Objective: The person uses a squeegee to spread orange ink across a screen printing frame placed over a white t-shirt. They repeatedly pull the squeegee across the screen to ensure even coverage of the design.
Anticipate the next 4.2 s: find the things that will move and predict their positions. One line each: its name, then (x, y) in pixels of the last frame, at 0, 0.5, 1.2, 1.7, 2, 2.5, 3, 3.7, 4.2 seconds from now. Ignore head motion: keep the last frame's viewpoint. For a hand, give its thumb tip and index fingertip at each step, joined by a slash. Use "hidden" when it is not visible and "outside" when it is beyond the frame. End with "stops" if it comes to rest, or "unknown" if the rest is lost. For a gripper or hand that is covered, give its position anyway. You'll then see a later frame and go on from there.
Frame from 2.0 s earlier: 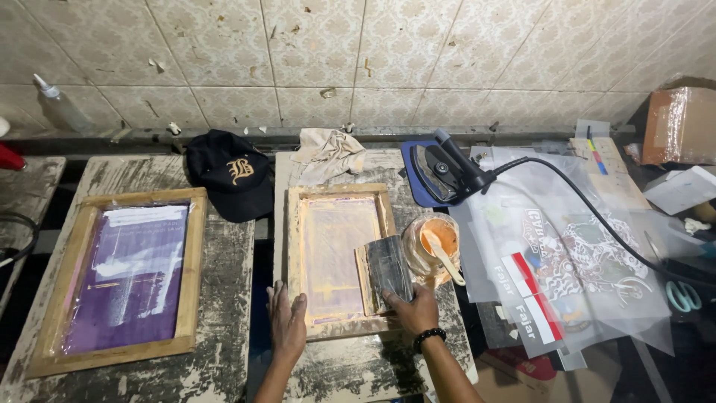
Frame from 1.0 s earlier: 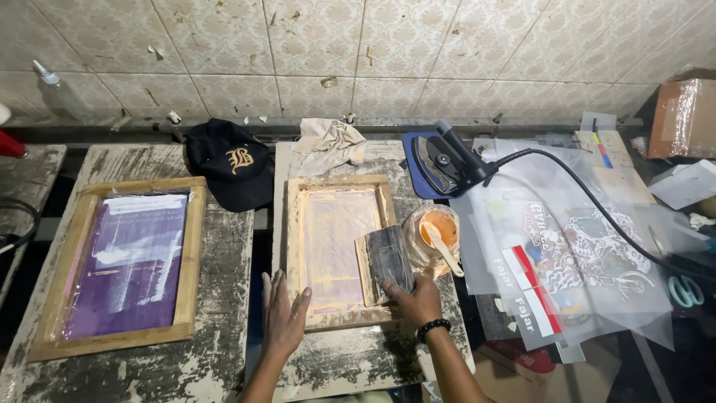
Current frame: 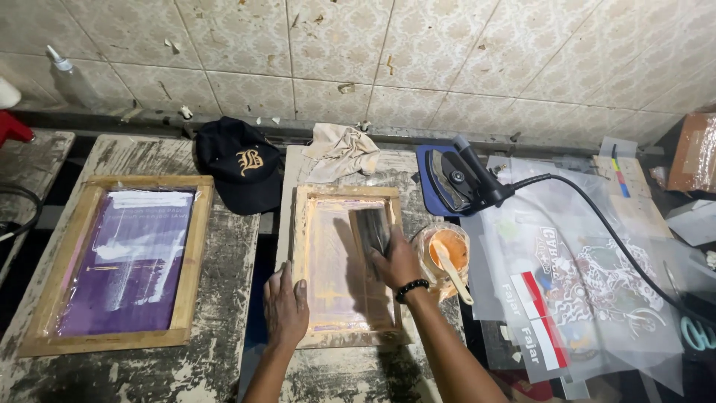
wooden squeegee with dark handle: (371, 233) (339, 248) (345, 265) (341, 222) (340, 266) (341, 259) (340, 276) (342, 219) (345, 249)
right hand: (375, 252)/(384, 234) (359, 252)/(348, 241) (358, 256)/(349, 255) (360, 217)/(346, 216) (347, 262)/(344, 255) (358, 258)/(348, 247) (354, 271)/(344, 257) (360, 218)/(348, 213) (358, 245)/(351, 239)

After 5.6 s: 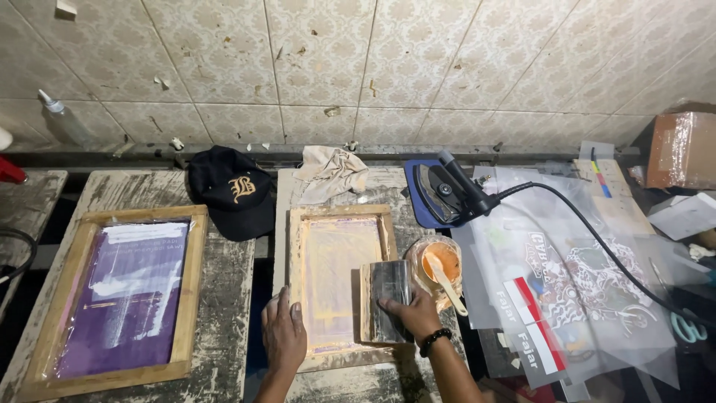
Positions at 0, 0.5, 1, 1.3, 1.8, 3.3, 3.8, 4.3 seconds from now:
wooden squeegee with dark handle: (385, 300) (384, 304) (384, 306) (385, 305) (397, 275) (335, 244) (329, 239) (334, 248)
wooden screen frame with orange ink: (346, 285) (346, 285) (346, 285) (346, 285) (350, 269) (343, 283) stops
left hand: (296, 305)/(286, 287) (295, 317)/(287, 294) (303, 326)/(286, 301) (303, 323)/(286, 301) (303, 292)/(285, 274) (291, 311)/(286, 289) (292, 308)/(286, 287) (297, 268)/(297, 244)
right hand: (382, 302)/(409, 283) (376, 304)/(404, 294) (379, 308)/(412, 287) (380, 315)/(404, 319) (392, 288)/(418, 301) (348, 261)/(340, 241) (342, 243)/(337, 241) (346, 256)/(339, 250)

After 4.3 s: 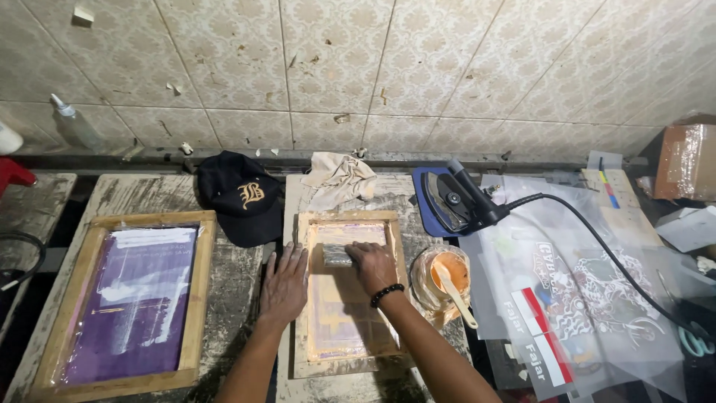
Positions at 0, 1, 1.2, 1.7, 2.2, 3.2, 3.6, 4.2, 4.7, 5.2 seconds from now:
wooden squeegee with dark handle: (342, 255) (345, 259) (343, 292) (344, 291) (344, 269) (352, 287) (341, 281) (343, 296) (377, 309) (384, 316)
left hand: (305, 275)/(306, 251) (304, 279)/(307, 251) (306, 276)/(306, 252) (305, 276)/(307, 250) (310, 292)/(304, 265) (308, 307)/(293, 282) (311, 311)/(292, 286) (308, 312)/(293, 285) (305, 316)/(286, 292) (312, 331)/(293, 311)
right hand: (354, 264)/(347, 257) (355, 269)/(348, 252) (355, 295)/(346, 276) (354, 288)/(348, 281) (352, 283)/(346, 262) (361, 285)/(355, 274) (350, 286)/(346, 271) (352, 292)/(349, 288) (377, 309)/(408, 285) (384, 314)/(417, 293)

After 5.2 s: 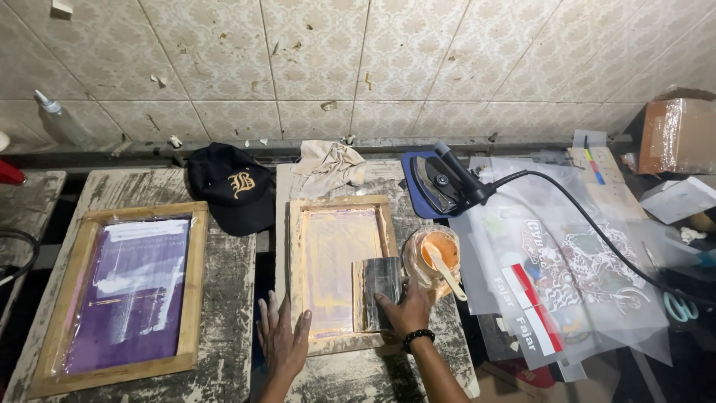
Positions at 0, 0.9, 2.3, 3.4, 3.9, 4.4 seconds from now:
wooden squeegee with dark handle: (377, 294) (378, 264) (334, 244) (333, 239) (330, 228) (335, 234)
wooden screen frame with orange ink: (343, 273) (345, 257) stops
left hand: (307, 311)/(288, 293) (308, 273)/(285, 273) (314, 307)/(290, 285) (333, 348)/(321, 320) (328, 348)/(328, 328) (332, 347)/(330, 328)
right hand: (377, 292)/(409, 271) (380, 268)/(401, 259) (347, 248)/(337, 236) (346, 244)/(338, 232) (338, 226)/(335, 224) (347, 240)/(337, 233)

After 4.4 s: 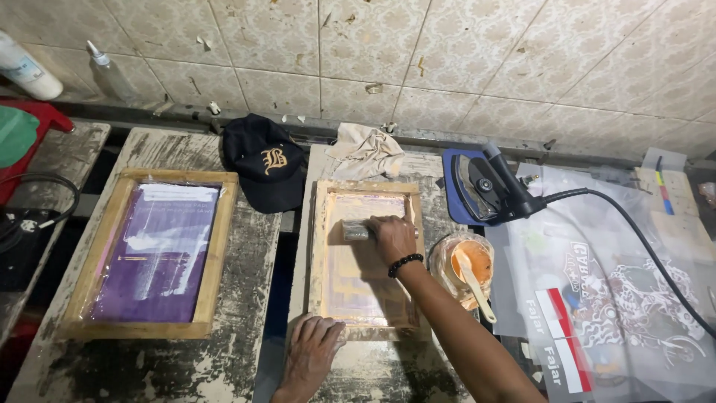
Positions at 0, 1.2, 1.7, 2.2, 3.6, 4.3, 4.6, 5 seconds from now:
wooden squeegee with dark handle: (361, 231) (360, 260) (360, 284) (361, 256) (396, 247) (396, 221) (377, 229) (360, 256)
right hand: (373, 239)/(364, 230) (374, 255)/(365, 244) (374, 279)/(367, 273) (373, 252)/(366, 249) (399, 265)/(401, 247) (400, 237)/(403, 219) (390, 232)/(386, 233) (375, 255)/(367, 247)

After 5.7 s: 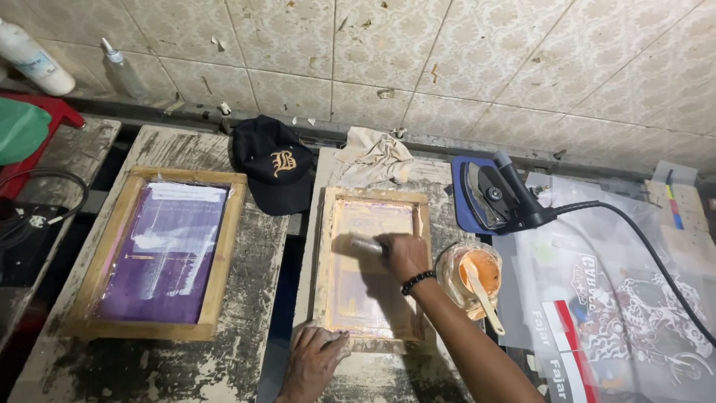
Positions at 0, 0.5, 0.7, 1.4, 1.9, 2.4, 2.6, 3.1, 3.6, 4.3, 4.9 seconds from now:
wooden squeegee with dark handle: (370, 246) (371, 221) (368, 255) (374, 235) (370, 266) (369, 249) (364, 224) (370, 252) (367, 229) (385, 277) (407, 210)
left hand: (345, 355)/(347, 334) (340, 353)/(346, 333) (347, 352)/(349, 334) (346, 357)/(348, 335) (343, 358)/(346, 338) (343, 357)/(346, 335) (344, 355)/(345, 336) (344, 355)/(345, 336) (343, 358)/(345, 336) (344, 357)/(348, 336) (347, 339)/(358, 317)
right hand: (383, 245)/(376, 242) (387, 220)/(376, 217) (379, 255)/(374, 252) (393, 237)/(383, 232) (384, 263)/(376, 258) (385, 248)/(375, 246) (378, 221)/(369, 219) (384, 251)/(377, 246) (380, 230)/(373, 228) (388, 288)/(391, 278) (409, 233)/(427, 208)

